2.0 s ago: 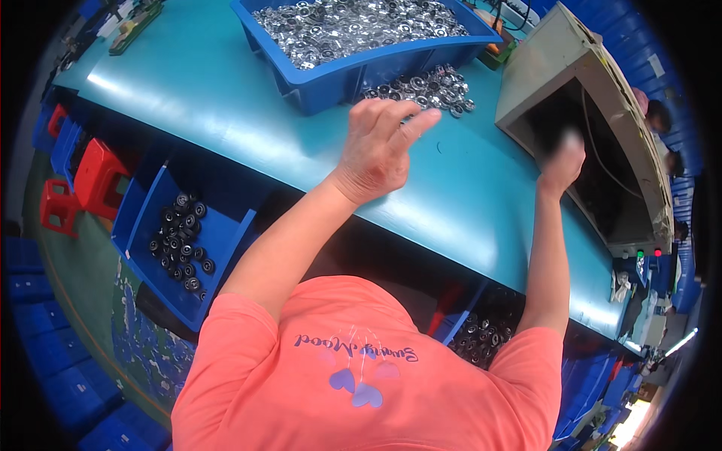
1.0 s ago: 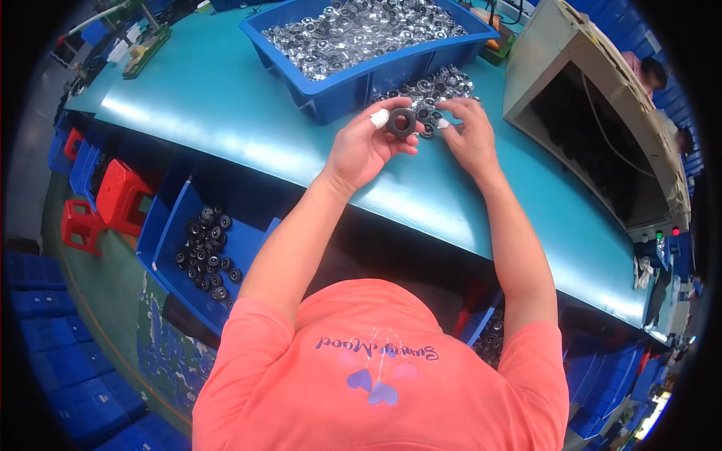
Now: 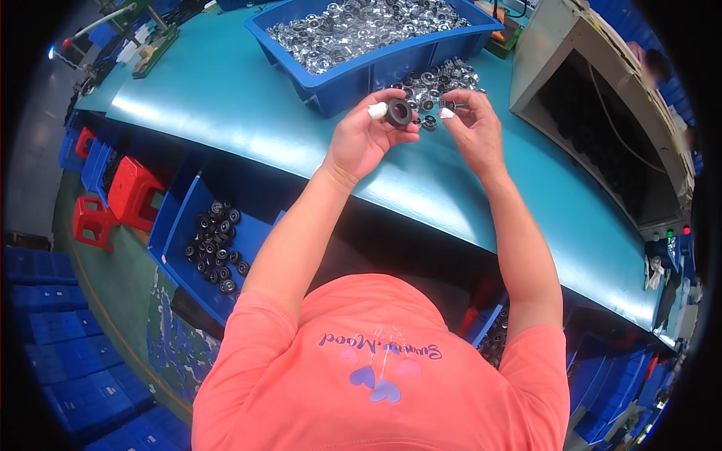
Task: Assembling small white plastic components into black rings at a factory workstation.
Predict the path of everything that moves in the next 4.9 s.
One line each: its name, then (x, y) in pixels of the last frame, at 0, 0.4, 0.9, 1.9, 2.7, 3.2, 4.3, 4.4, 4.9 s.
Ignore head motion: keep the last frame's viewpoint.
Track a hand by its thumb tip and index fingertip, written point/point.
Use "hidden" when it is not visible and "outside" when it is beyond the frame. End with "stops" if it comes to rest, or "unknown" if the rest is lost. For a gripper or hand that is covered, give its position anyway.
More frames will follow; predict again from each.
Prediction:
chrome wheel hub: (449, 106) (447, 107) (438, 109) (435, 113) stops
right hand: (445, 114)/(447, 100) (441, 115)/(443, 102) (433, 122)/(436, 104) (431, 125)/(433, 106) stops

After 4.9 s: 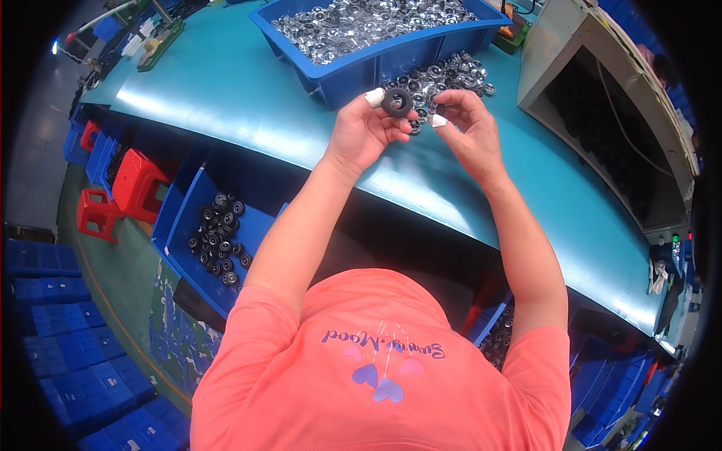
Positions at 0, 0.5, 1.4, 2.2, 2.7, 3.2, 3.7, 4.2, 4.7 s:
black rubber ring: (397, 101) (398, 103) (403, 106) (413, 109) stops
chrome wheel hub: (439, 109) (438, 111) (431, 109) (433, 104) (420, 116) (419, 115) (414, 115) stops
left hand: (374, 91)/(403, 98) (374, 92)/(404, 99) (382, 97)/(407, 95) (395, 101)/(418, 99) (398, 102)/(415, 99) (418, 114)/(422, 103) (407, 108)/(417, 106) (408, 117)/(415, 108) (414, 113)/(420, 105)
right hand: (434, 120)/(439, 102) (433, 123)/(438, 100) (431, 124)/(436, 99) (437, 118)/(437, 97) (427, 124)/(426, 103) (429, 124)/(429, 111) (431, 121)/(420, 109) (421, 130)/(417, 116) (423, 124)/(420, 109)

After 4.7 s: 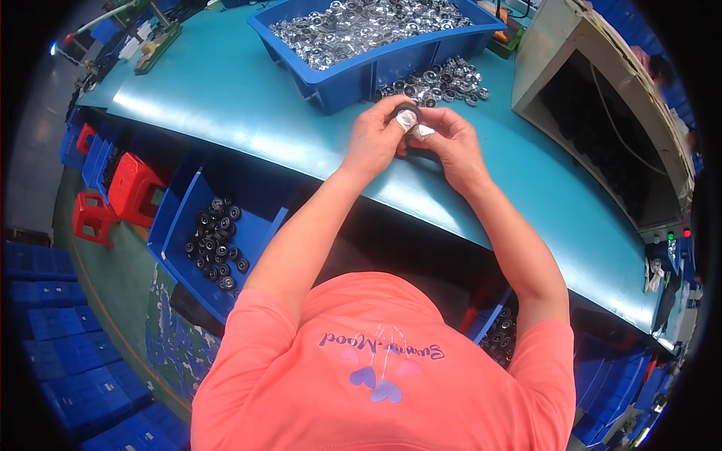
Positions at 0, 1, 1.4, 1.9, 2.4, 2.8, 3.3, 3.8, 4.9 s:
black rubber ring: (407, 115) (420, 117) (423, 121) (418, 117) (425, 126) (421, 123) (424, 125) (420, 123) (350, 163)
chrome wheel hub: (407, 116) (422, 119) (421, 118) (419, 117) (429, 127) (424, 123) (426, 125) (422, 123) (351, 163)
left hand: (410, 118)/(416, 111) (418, 135)/(421, 101) (418, 136)/(425, 102) (419, 134)/(421, 100) (419, 139)/(429, 110) (419, 139)/(425, 107) (421, 141)/(428, 109) (423, 144)/(426, 111) (361, 181)/(346, 148)
right hand: (419, 129)/(416, 115) (427, 127)/(422, 112) (425, 127)/(421, 111) (428, 122)/(418, 112) (429, 127)/(420, 115) (428, 129)/(418, 117) (427, 131)/(421, 119) (439, 115)/(424, 119) (437, 123)/(419, 117)

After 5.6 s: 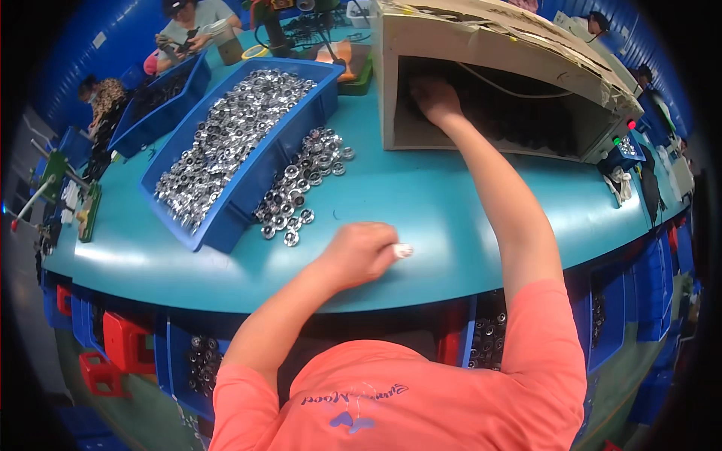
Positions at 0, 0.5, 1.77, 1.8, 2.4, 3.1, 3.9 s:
black rubber ring: hidden hidden hidden hidden (407, 159) (334, 169) (333, 173)
left hand: (396, 254)/(385, 251) (405, 254)/(391, 254) (404, 232)/(395, 231) (403, 231)/(395, 230) (378, 195)/(379, 188) (315, 171)/(343, 158) (312, 166)/(327, 158)
right hand: (417, 92)/(418, 86) (414, 52)/(419, 44) (428, 99)/(428, 82) (429, 104)/(429, 86) (420, 155)/(419, 141) (364, 159)/(358, 134) (359, 158)/(361, 143)

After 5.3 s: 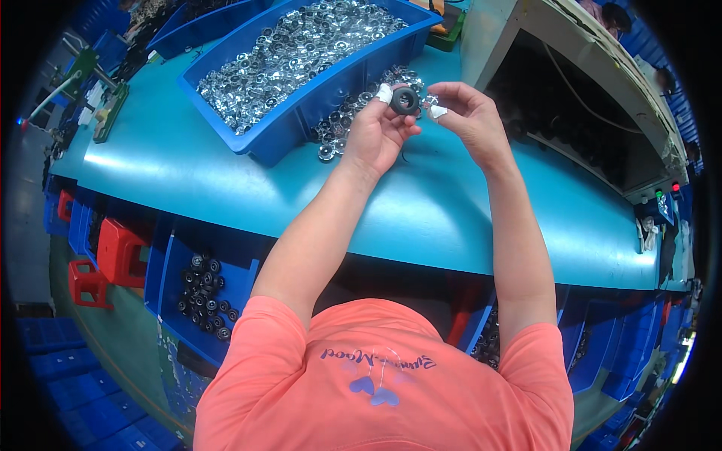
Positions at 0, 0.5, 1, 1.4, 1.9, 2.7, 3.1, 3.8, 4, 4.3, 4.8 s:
chrome wheel hub: (430, 103) (427, 103) (427, 100) (413, 101) (413, 102) (403, 107) (408, 108) hidden hidden hidden hidden
left hand: (379, 87)/(405, 91) (381, 88)/(407, 89) (382, 89)/(407, 89) (385, 94)/(408, 90) (405, 96)/(417, 90) (407, 105)/(409, 99) (412, 110)/(415, 99) (410, 105)/(416, 92) (403, 105)/(411, 99) (398, 104)/(408, 95) (413, 108)/(419, 100)
right hand: (434, 113)/(430, 92) (432, 116)/(427, 92) (429, 114)/(432, 95) (423, 116)/(422, 103) (425, 118)/(421, 107) (418, 119)/(413, 101) (419, 112)/(415, 102) (421, 109)/(416, 99) (415, 113)/(410, 104) (415, 114)/(410, 103) (418, 116)/(416, 102)

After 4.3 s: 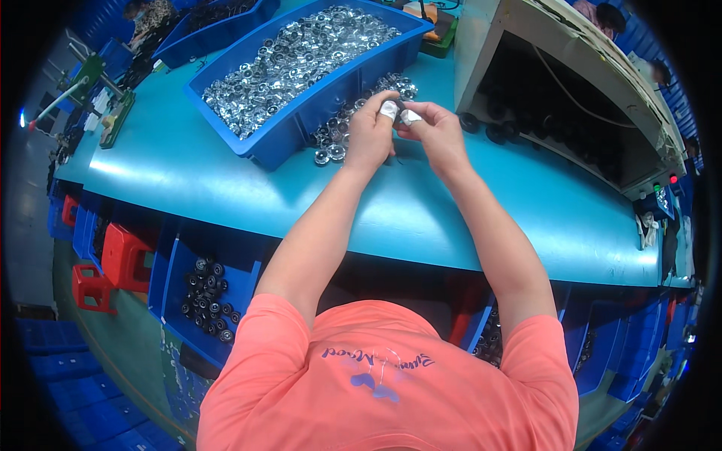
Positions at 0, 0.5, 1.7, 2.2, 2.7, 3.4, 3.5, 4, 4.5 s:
black rubber ring: (396, 114) (406, 116) (409, 112) (233, 210) hidden hidden hidden hidden hidden
chrome wheel hub: hidden hidden (410, 112) (236, 210) hidden hidden hidden hidden hidden
black rubber ring: (468, 123) (468, 123) (468, 123) (468, 123) (484, 122) (380, 125) (378, 125) (378, 128) (372, 123)
chrome wheel hub: hidden hidden hidden (379, 155) (379, 155) (379, 155) (379, 155) (410, 128) (414, 113)
left hand: (392, 109)/(401, 101) (405, 113)/(412, 105) (409, 131)/(411, 101) (250, 217)/(228, 193) (274, 214)/(269, 183) (366, 112)/(388, 106) (364, 113)/(386, 106) (363, 115)/(382, 107) (352, 107)/(374, 110)
right hand: (408, 118)/(403, 108) (412, 120)/(409, 107) (424, 107)/(414, 103) (471, 94)/(470, 90) (470, 133)/(483, 118) (418, 120)/(412, 102) (419, 122)/(417, 104) (410, 135)/(409, 120) (412, 120)/(410, 105)

